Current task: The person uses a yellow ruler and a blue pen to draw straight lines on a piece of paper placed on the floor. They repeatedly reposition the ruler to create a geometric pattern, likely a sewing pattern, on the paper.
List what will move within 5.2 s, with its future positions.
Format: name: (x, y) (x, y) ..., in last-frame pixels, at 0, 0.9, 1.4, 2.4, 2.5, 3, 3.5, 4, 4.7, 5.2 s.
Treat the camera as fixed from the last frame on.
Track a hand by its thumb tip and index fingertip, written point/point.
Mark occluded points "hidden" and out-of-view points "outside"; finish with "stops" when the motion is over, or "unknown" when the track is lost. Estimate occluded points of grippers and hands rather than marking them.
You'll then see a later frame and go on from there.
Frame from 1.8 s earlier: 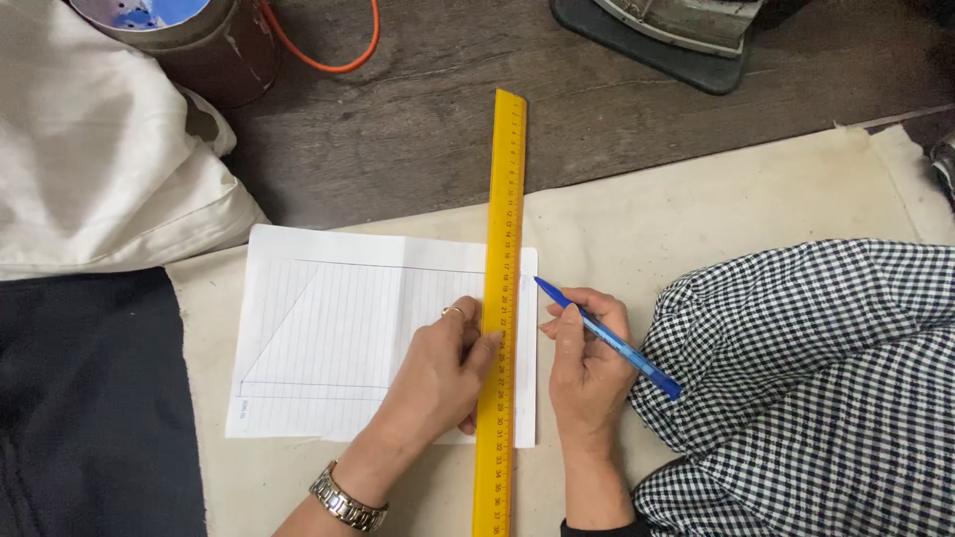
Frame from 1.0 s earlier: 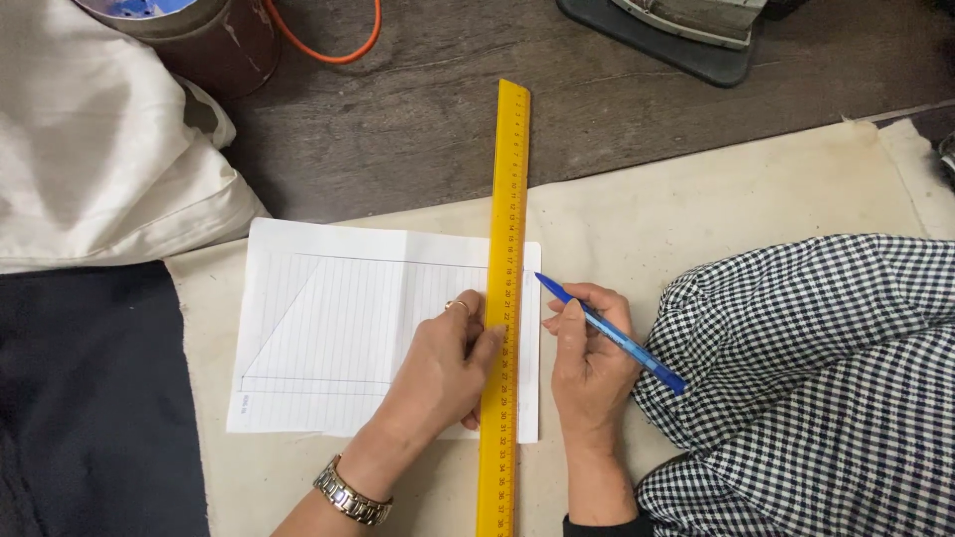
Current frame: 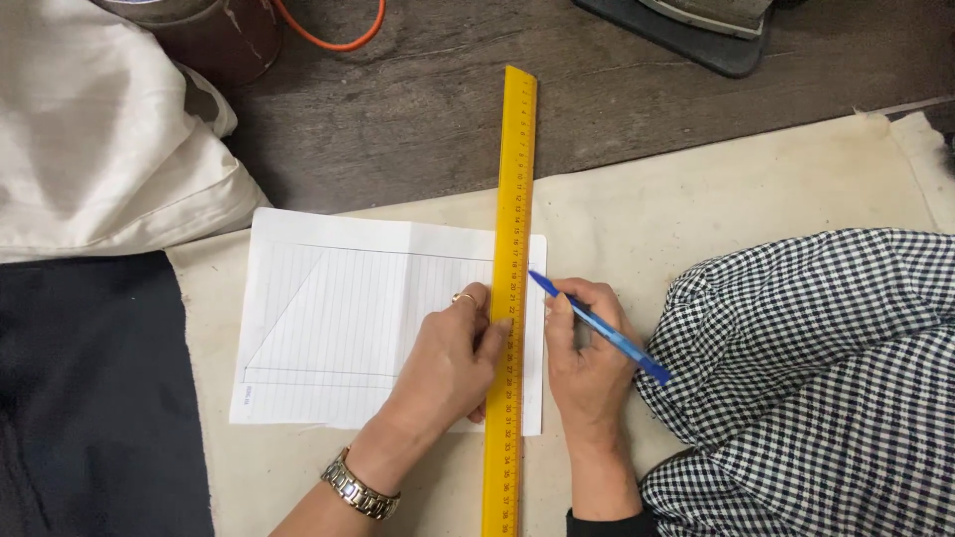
yellow ruler: (509, 306) (44, 462) (196, 378) outside outside outside outside outside outside outside
blue pen: (600, 327) (541, 399) (551, 469) (431, 442) (454, 410) (498, 369) (493, 363) (493, 354) (494, 346) (495, 343)
left hand: (505, 322)/(499, 315) (126, 462)/(106, 472) (230, 501)/(207, 468) outside/(274, 525) (311, 523)/(302, 501) (322, 507)/(333, 469) (329, 501)/(342, 461) (335, 496)/(343, 457) (348, 495)/(354, 453) (341, 499)/(356, 455)
right hand: (565, 294)/(557, 289) (502, 401)/(499, 351) (516, 465)/(494, 420) (426, 454)/(371, 437) (430, 434)/(395, 395) (461, 377)/(457, 335) (445, 389)/(457, 320) (445, 378)/(462, 310) (448, 369)/(463, 306) (449, 366)/(466, 302)

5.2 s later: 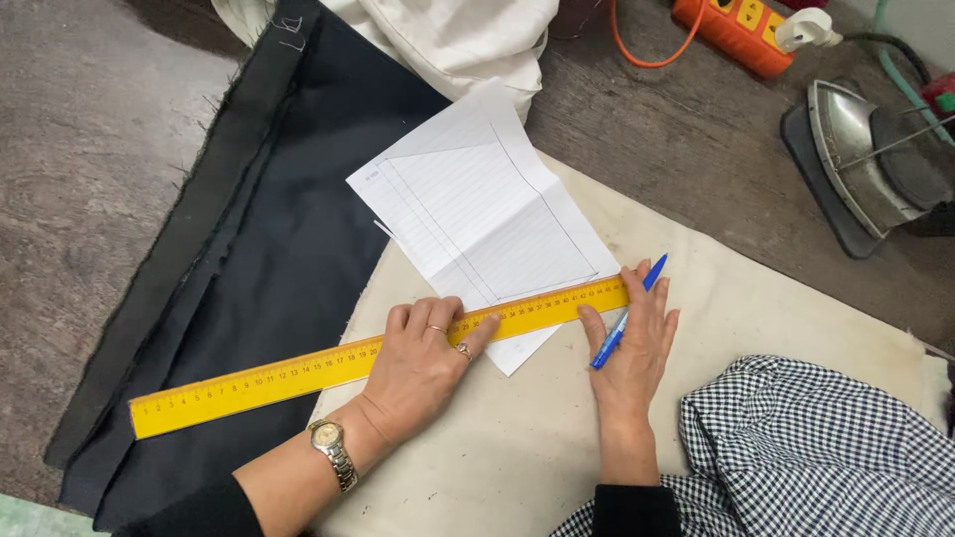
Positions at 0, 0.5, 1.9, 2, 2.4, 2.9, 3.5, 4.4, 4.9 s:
blue pen: (628, 312) (628, 310) (629, 310) (629, 309) (630, 310) (629, 311) (568, 281) (659, 256) (710, 291)
left hand: (466, 345)/(491, 323) (470, 345)/(493, 323) (459, 347)/(497, 317) (460, 345)/(498, 317) (455, 353)/(499, 317) (497, 376)/(501, 347) (533, 373)/(544, 330) (536, 374)/(547, 336) (509, 357)/(513, 340)
right hand: (581, 308)/(625, 273) (582, 307)/(624, 272) (589, 307)/(623, 274) (590, 307)/(623, 274) (589, 307)/(622, 276) (589, 308)/(622, 274) (530, 282)/(523, 294) (621, 255)/(608, 268) (678, 265)/(662, 251)

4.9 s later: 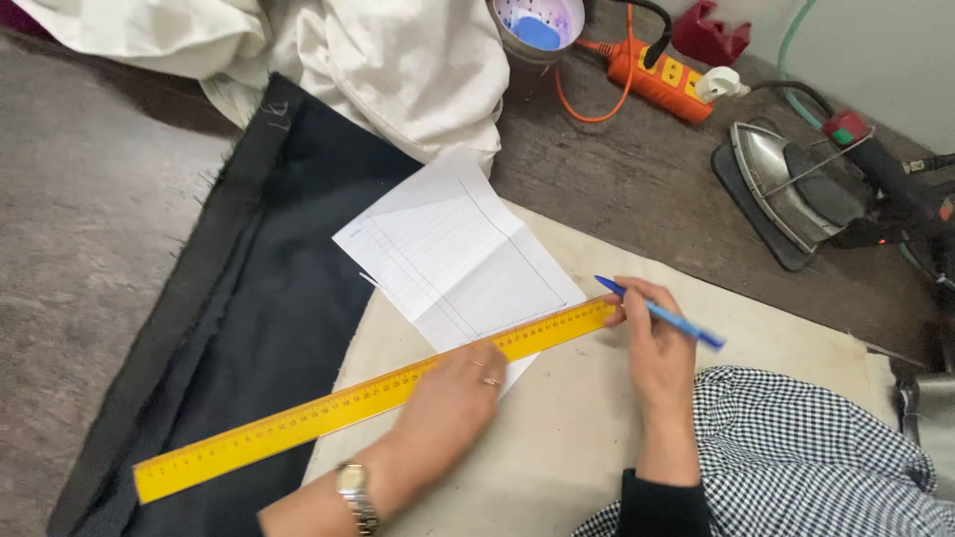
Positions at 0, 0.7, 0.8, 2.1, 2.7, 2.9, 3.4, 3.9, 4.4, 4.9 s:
yellow ruler: (382, 394) (479, 293) (625, 204) (653, 325) (651, 328) (653, 322) (490, 297) (491, 336) stops
blue pen: (660, 312) (560, 398) (633, 382) (621, 387) (623, 415) (615, 425) (470, 430) (613, 427) (608, 412) (609, 411)
white lined paper sheet: (460, 273) (460, 273) (460, 273) (497, 323) stops
left hand: (492, 387)/(495, 370) (203, 239)/(215, 243) (242, 227)/(247, 208) (377, 348)/(364, 350) (481, 401)/(503, 367) (491, 403)/(502, 368) (441, 354)/(455, 332) (452, 400)/(470, 346) (470, 404)/(474, 340) (468, 401)/(469, 333)
right hand: (630, 292)/(616, 280) (519, 391)/(547, 348) (597, 362)/(644, 336) (602, 374)/(620, 367) (586, 423)/(630, 398) (579, 417)/(620, 402) (442, 416)/(456, 398) (609, 404)/(615, 375) (607, 391)/(597, 368) (610, 390)/(597, 367)

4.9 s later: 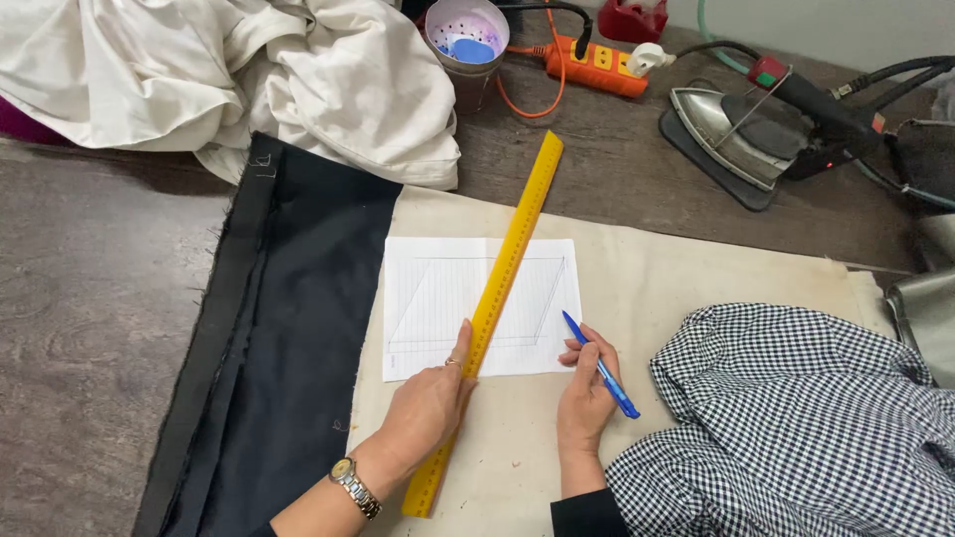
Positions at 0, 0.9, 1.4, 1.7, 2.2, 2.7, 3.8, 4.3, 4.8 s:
yellow ruler: (486, 318) (483, 319) (337, 252) stops
blue pen: (600, 365) (599, 364) (601, 364) (609, 365) (625, 353) (597, 303) (571, 290) (551, 289) (568, 289)
left hand: (473, 381)/(463, 321) (474, 384)/(463, 323) (289, 252)/(284, 258) (302, 243)/(275, 251) stops
right hand: (595, 346)/(583, 330) (594, 345)/(581, 330) (596, 345)/(581, 330) (606, 346)/(590, 329) (624, 334)/(609, 319) (571, 279)/(579, 268) (548, 273)/(545, 266) (526, 276)/(525, 267) (546, 272)/(541, 267)

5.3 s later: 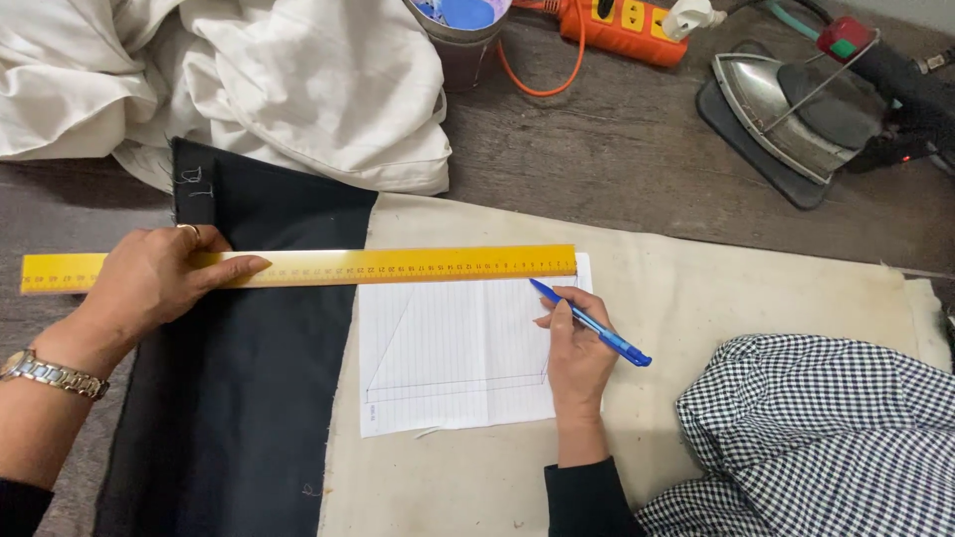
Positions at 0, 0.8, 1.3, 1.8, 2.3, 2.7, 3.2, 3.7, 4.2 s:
yellow ruler: (301, 268) (300, 268) (275, 342) (256, 359) (238, 363) (247, 370) stops
blue pen: (591, 322) (589, 322) (660, 418) (655, 444) (630, 442) (572, 443) (579, 441) (557, 436) (555, 435)
left hand: (257, 264)/(217, 272) (256, 265)/(216, 272) (232, 338)/(195, 341) (186, 363)/(159, 364) (193, 368)/(146, 369) (196, 376)/(139, 384) stops
right hand: (563, 302)/(557, 293) (561, 302)/(556, 293) (638, 391)/(633, 374) (631, 415)/(626, 397) (604, 413)/(601, 397) (543, 418)/(538, 402) (549, 415)/(543, 402) (525, 415)/(520, 401) (525, 414)/(520, 400)

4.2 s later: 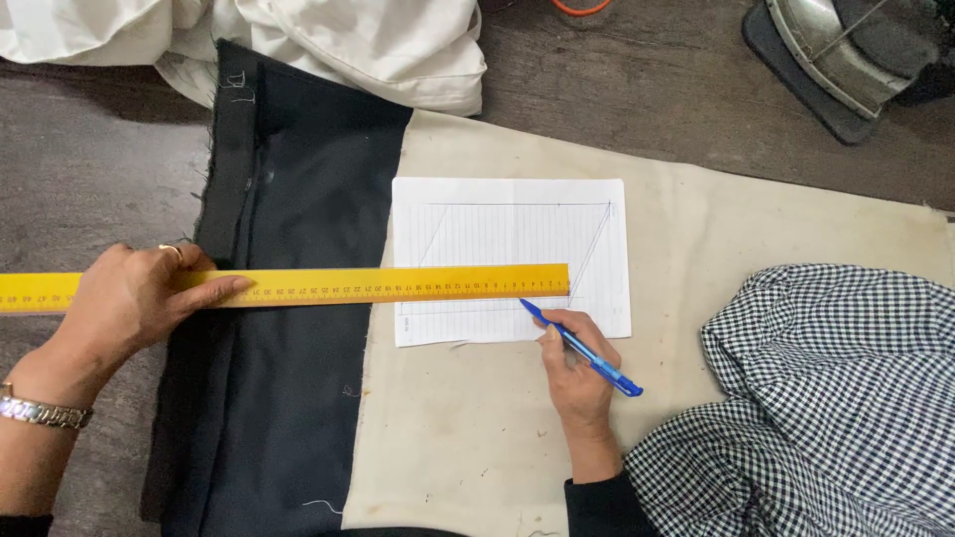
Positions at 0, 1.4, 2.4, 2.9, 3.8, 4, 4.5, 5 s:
yellow ruler: (284, 288) (508, 290) (517, 273) (516, 276) (517, 268) (516, 267) (512, 270) (316, 307)
blue pen: (580, 348) (615, 348) (627, 340) (635, 288) (601, 252) (593, 287) (613, 329) (676, 348)
left hand: (238, 287)/(188, 295) (485, 329)/(496, 266) (489, 331)/(494, 269) (488, 332)/(494, 270) (487, 326)/(493, 267) (486, 327)/(493, 266) (485, 328)/(489, 268) (210, 318)/(240, 309)
right hand: (551, 328)/(547, 316) (608, 322)/(599, 302) (620, 314)/(622, 289) (613, 263)/(612, 254) (580, 237)/(575, 222) (566, 270)/(557, 261) (591, 311)/(579, 297) (665, 334)/(670, 305)

